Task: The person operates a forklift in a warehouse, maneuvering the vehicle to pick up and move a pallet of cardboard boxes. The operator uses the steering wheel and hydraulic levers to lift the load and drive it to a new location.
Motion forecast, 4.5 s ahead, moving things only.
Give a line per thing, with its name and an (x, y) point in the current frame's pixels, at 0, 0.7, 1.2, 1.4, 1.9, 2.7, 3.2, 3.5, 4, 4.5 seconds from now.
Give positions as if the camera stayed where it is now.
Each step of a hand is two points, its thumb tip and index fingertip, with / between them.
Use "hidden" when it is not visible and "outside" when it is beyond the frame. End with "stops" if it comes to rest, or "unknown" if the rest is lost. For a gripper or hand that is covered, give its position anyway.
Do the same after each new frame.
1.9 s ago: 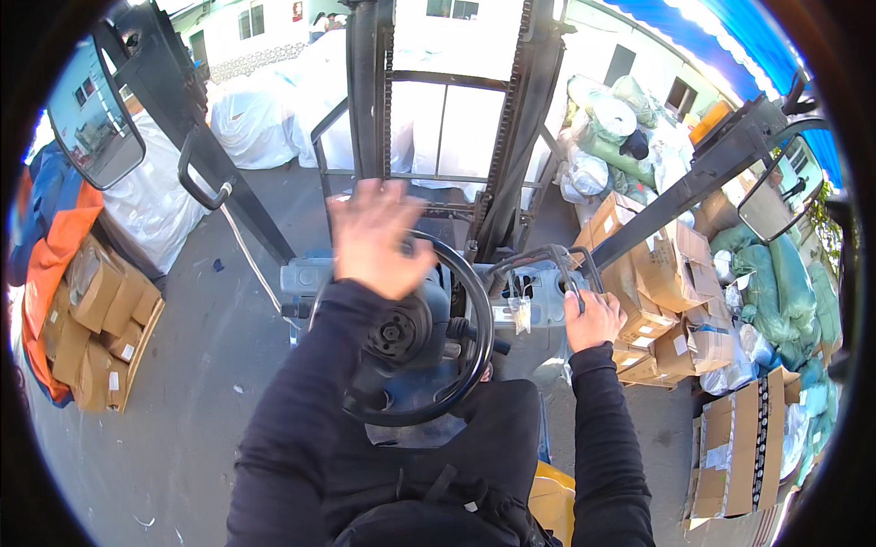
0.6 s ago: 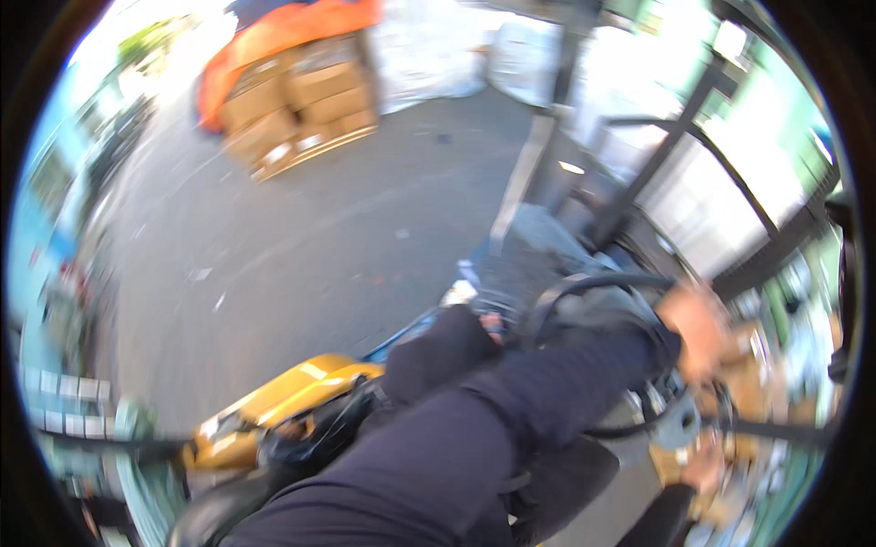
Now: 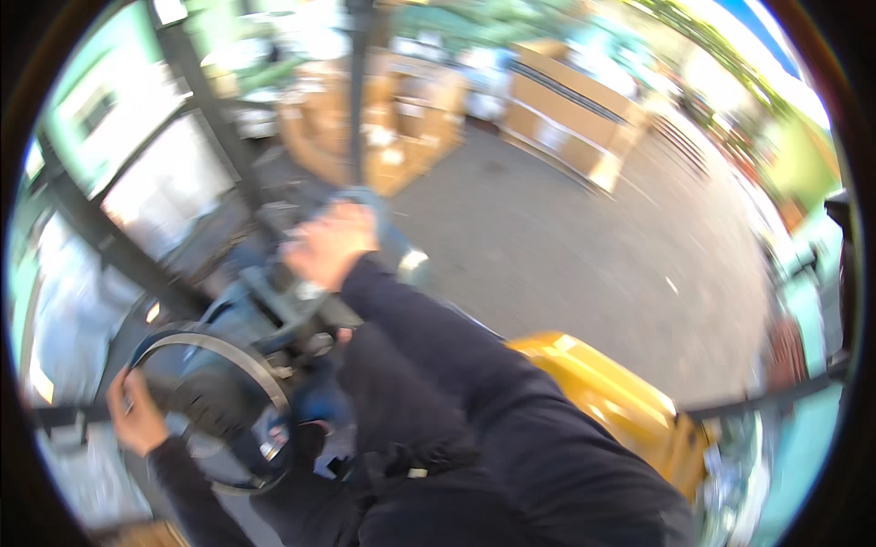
black steering wheel: (208, 408) (232, 374) (220, 334) (193, 333) (120, 313) (165, 208) (125, 223) (101, 247) (74, 285) (58, 356)
yellow forklift: (267, 321) (332, 300) (245, 280) (228, 286) (169, 296) (240, 143) (190, 170) (152, 194) (83, 252) (53, 326)
left hand: (131, 377)/(124, 371) (181, 295)/(182, 283) (184, 395)/(157, 370) (173, 242)/(155, 211) (95, 241)/(86, 228) (208, 279)/(211, 257) (196, 203)/(198, 178) (142, 277)/(140, 246) (60, 329)/(54, 301) (47, 324)/(42, 294)
right hand: (291, 250)/(310, 241) (336, 245)/(352, 238) (376, 202)/(392, 193) (382, 187)/(400, 178) (386, 150)/(404, 142) (326, 99)/(347, 99) (297, 121)/(321, 120) (249, 144)/(274, 138) (122, 333)/(157, 308) (74, 371)/(99, 339)

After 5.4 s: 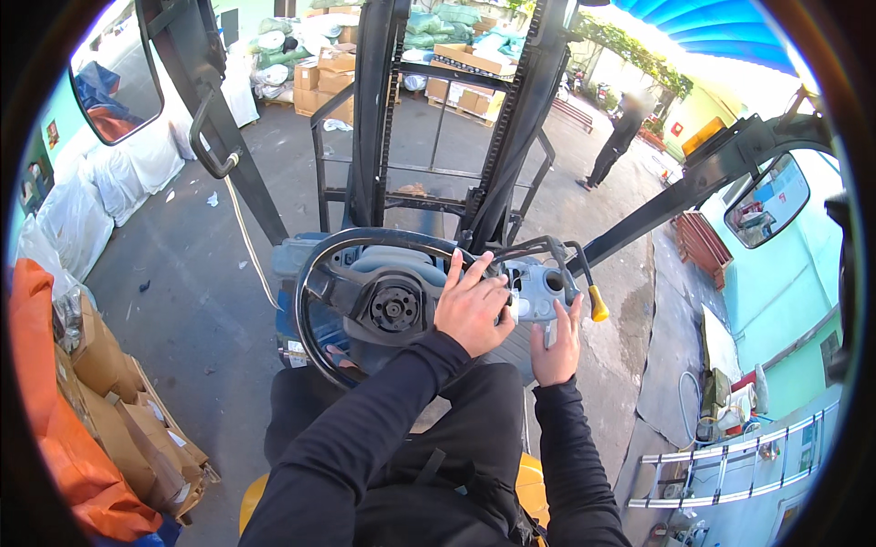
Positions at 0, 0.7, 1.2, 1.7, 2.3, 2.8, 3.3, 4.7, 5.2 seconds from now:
black steering wheel: (393, 309) (411, 247) (423, 193) (412, 162) (415, 126) (415, 114) (411, 100) (408, 81) (419, 75)
yellow forklift: (427, 280) (443, 227) (443, 180) (435, 147) (432, 119) (411, 115) (414, 99) (421, 80) (414, 84)
left hand: (502, 311)/(505, 296) (352, 294)/(351, 265) (469, 150)/(462, 130) (388, 200)/(387, 178) (385, 105)/(380, 90) (463, 124)/(464, 111) (395, 123)/(397, 110) (420, 100)/(426, 93) (426, 58)/(423, 52)
right hand: (537, 330)/(557, 303) (530, 239)/(539, 220) (516, 184)/(522, 172) (500, 155)/(505, 147) (499, 144)/(502, 132) (486, 121)/(487, 109) (478, 112)/(481, 105) (467, 87)/(471, 82) (483, 97)/(484, 92)

